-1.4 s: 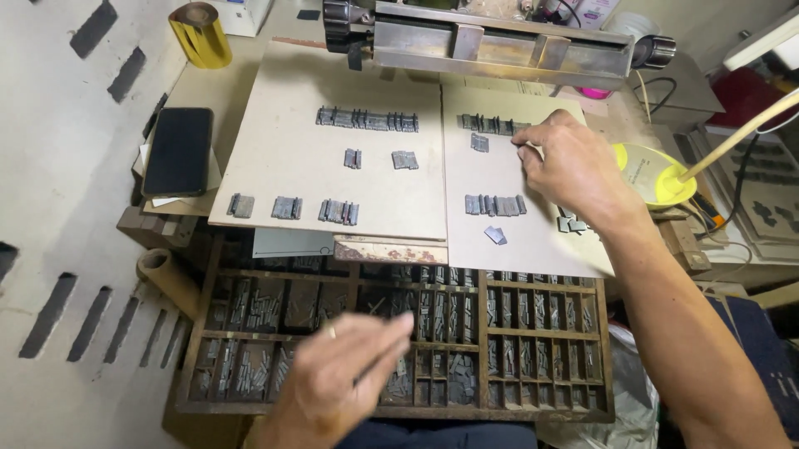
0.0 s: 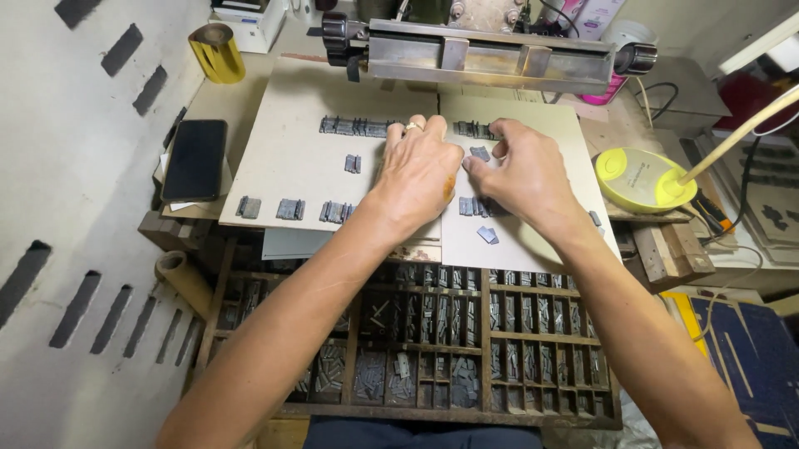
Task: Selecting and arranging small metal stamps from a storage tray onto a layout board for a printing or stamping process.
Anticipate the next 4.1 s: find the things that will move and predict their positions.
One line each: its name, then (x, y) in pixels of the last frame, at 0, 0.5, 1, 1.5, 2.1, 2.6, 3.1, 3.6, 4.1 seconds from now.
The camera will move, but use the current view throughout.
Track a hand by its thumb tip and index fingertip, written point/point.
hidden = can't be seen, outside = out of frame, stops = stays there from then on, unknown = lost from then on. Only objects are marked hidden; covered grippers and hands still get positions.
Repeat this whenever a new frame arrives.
small bunch of grey metal type stamps: (479, 155) (465, 239) (453, 313) (442, 381) (455, 346) (454, 355) (452, 356) (452, 361) (450, 365)
left hand: (442, 173)/(446, 172) (452, 217)/(476, 189) (446, 395)/(431, 422) (445, 377)/(453, 366) (455, 347)/(466, 332) (452, 352)/(459, 339) (448, 355)/(455, 342) (450, 360)/(457, 345) (447, 362)/(454, 348)
right hand: (475, 162)/(490, 132) (484, 219)/(498, 223) (425, 407)/(437, 404) (448, 393)/(448, 378) (465, 347)/(467, 337) (462, 359)/(465, 348) (459, 361)/(461, 349) (458, 365)/(461, 354) (456, 367)/(459, 356)

